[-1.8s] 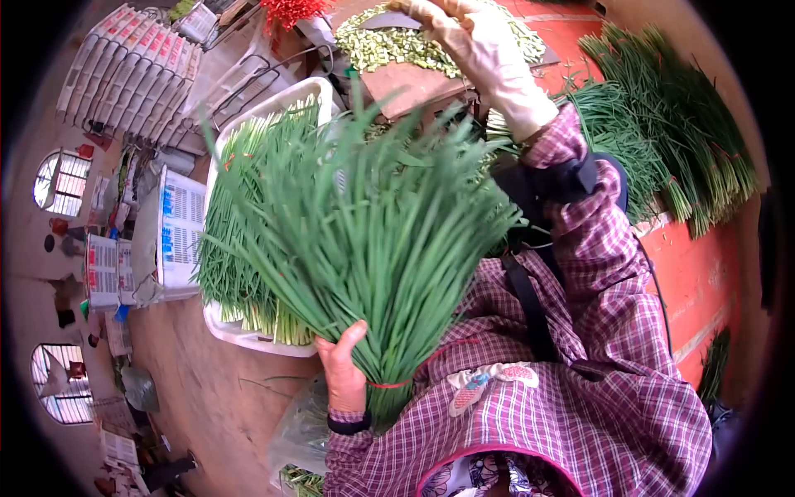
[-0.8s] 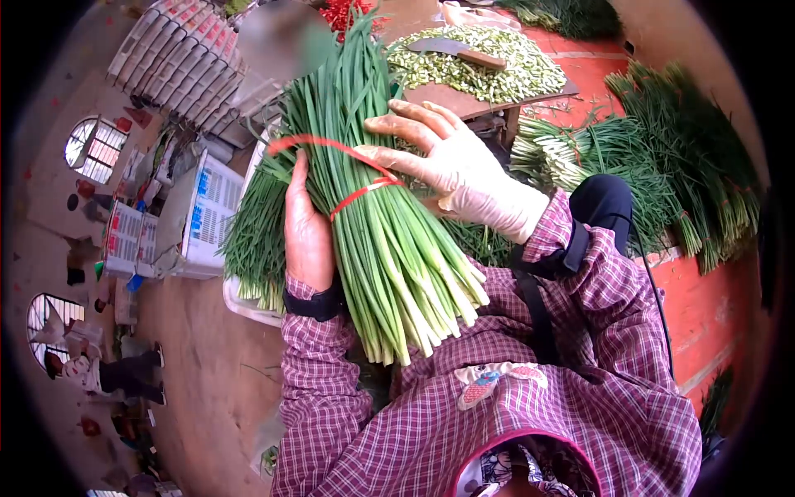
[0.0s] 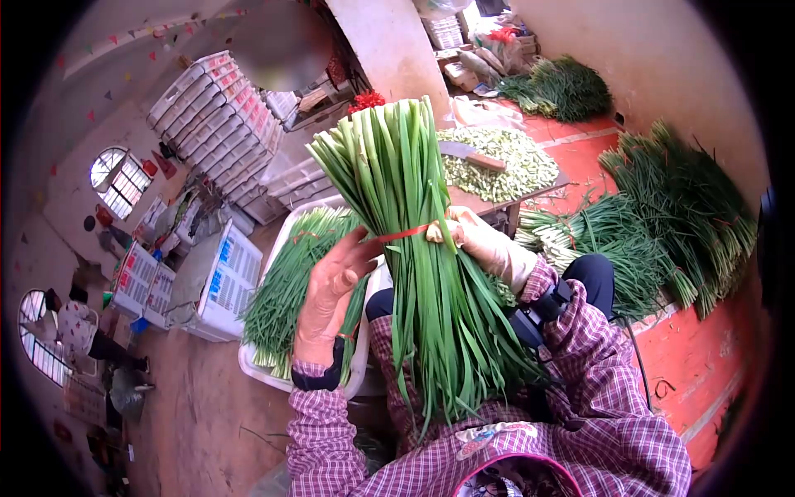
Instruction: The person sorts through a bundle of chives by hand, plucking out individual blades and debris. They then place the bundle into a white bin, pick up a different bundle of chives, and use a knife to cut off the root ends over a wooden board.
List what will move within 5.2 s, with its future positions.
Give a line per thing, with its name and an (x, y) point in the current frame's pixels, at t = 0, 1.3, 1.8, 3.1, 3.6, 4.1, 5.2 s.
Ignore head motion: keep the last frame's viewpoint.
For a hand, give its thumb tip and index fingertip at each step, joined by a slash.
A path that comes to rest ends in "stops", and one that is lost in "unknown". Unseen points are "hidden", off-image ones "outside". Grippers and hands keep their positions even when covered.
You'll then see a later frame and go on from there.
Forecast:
thick chive bundle with red tie: (425, 261) (406, 299) (414, 216) (270, 299) (307, 297) (316, 293) (327, 258)
left hand: (353, 266)/(368, 227) (371, 262)/(383, 253) (445, 219)/(374, 169) (285, 321)/(297, 310) (321, 345)/(294, 330) (321, 346)/(301, 334) unknown
right hand: (427, 230)/(416, 228) (554, 124)/(569, 108) (438, 249)/(457, 194) (298, 300)/(262, 313) (330, 316)/(294, 322) (337, 314)/(297, 303) (344, 221)/(344, 220)

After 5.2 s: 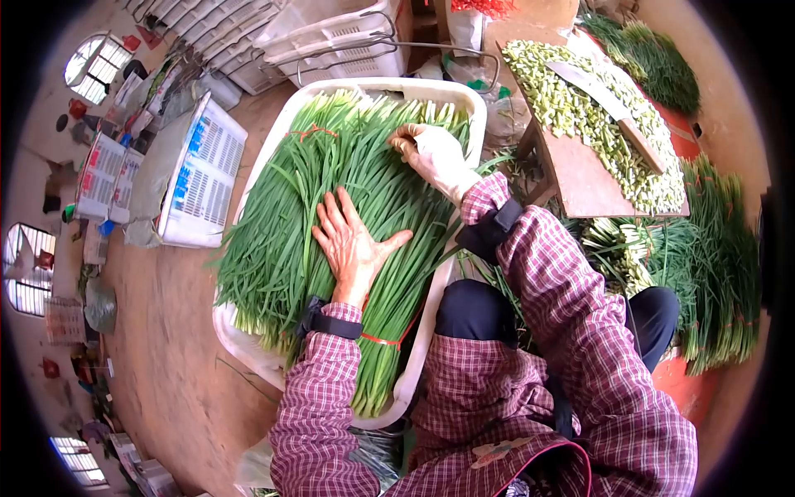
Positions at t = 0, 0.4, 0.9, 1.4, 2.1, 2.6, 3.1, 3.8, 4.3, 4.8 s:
right hand: (396, 141)/(393, 138) (376, 145)/(378, 145) (520, 159)/(511, 151) (425, 151)/(426, 146) (563, 147)/(531, 150) (540, 276)/(533, 267) (486, 189)/(476, 183) (418, 147)/(419, 146) (526, 116)/(512, 104) (525, 109)/(501, 100)

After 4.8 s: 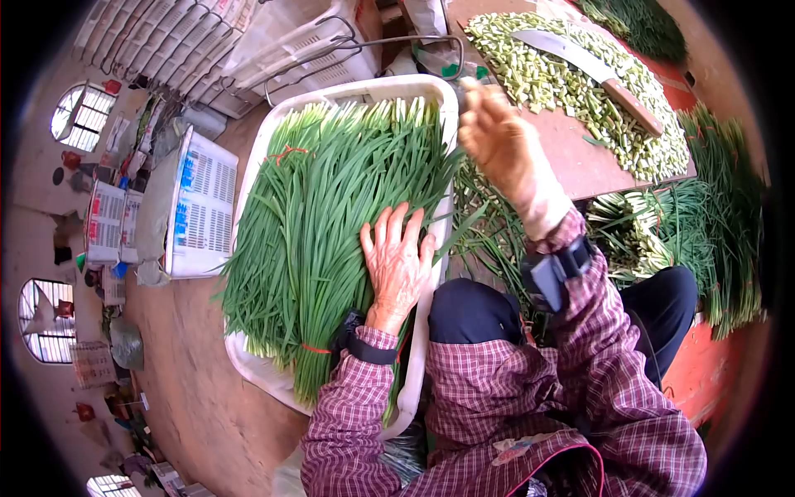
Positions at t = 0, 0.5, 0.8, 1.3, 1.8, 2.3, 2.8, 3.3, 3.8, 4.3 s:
left hand: (428, 234)/(417, 207) (428, 236)/(417, 209) (429, 235)/(417, 210) (430, 235)/(416, 206) (417, 250)/(405, 215) (322, 222)/(286, 207) (272, 230)/(268, 216) (312, 232)/(269, 213) (277, 238)/(264, 231) (275, 238)/(265, 229)
right hand: (487, 91)/(461, 86) (359, 128)/(366, 129) (357, 135)/(366, 134) (417, 78)/(397, 79) (403, 74)/(398, 76) (373, 245)/(355, 221) (385, 247)/(364, 227) (351, 232)/(347, 208) (371, 257)/(357, 235) (322, 199)/(327, 191)

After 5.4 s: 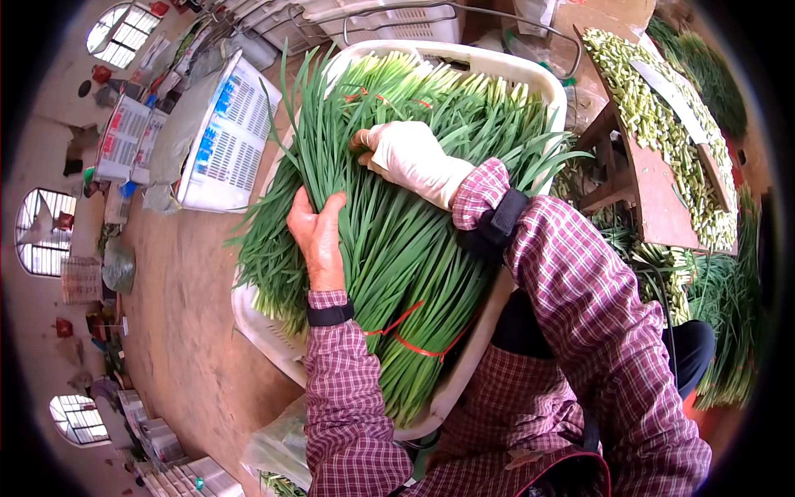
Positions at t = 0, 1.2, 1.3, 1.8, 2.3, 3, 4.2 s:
thick chive bundle with red tie: (373, 242) (370, 242) (369, 242) (372, 240) (410, 240) (382, 224) (375, 230)
left hand: (340, 190)/(328, 172) (336, 192)/(329, 173) (336, 192)/(329, 173) (337, 191)/(330, 173) (442, 214)/(383, 146) (370, 186)/(350, 157) (365, 189)/(354, 160)
right hand: (363, 156)/(358, 144) (365, 152)/(356, 156) (372, 156)/(357, 156) (375, 131)/(366, 136) (640, 249)/(629, 215) (460, 226)/(451, 189) (464, 177)/(466, 169)

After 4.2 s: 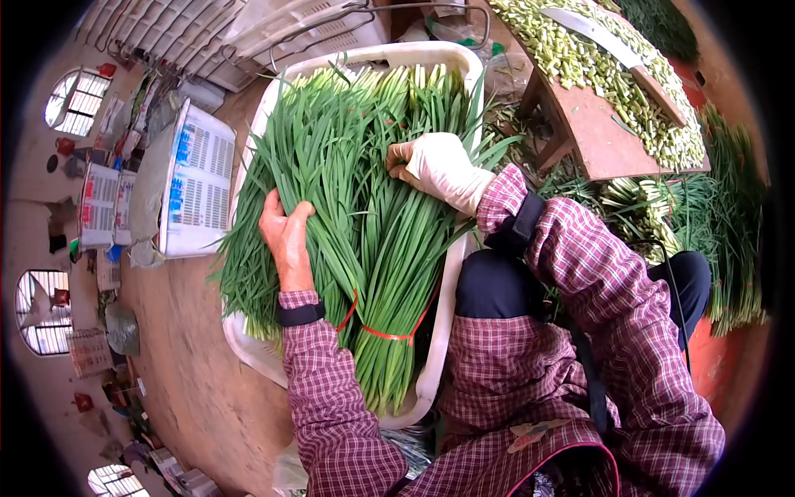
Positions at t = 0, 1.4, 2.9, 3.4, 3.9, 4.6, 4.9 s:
left hand: (307, 202)/(294, 178) (307, 201)/(296, 179) (309, 201)/(294, 178) (308, 202)/(295, 178) (307, 200)/(296, 178) (417, 204)/(357, 143) (406, 191)/(372, 154)
right hand: (393, 167)/(394, 159) (372, 102)/(367, 103) (430, 67)/(407, 63) (372, 142)/(365, 141) (365, 141)/(366, 142) (561, 72)/(546, 51) (578, 165)/(568, 148)

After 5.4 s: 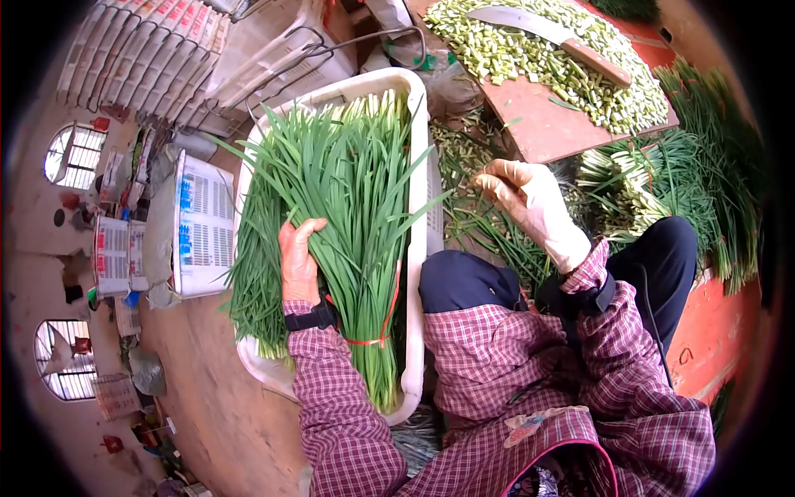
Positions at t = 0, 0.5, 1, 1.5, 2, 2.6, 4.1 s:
slimmer chive bundle with red band: hidden hidden hidden hidden hidden (733, 244) (729, 297)
left hand: (317, 218)/(313, 196) (320, 216)/(314, 198) (331, 212)/(319, 189) (340, 210)/(325, 190) (398, 214)/(363, 178) (437, 164)/(404, 137) (435, 179)/(416, 157)
right hand: (482, 181)/(478, 175) (362, 155)/(354, 156) (326, 156)/(320, 152) (311, 111)/(320, 107) unknown

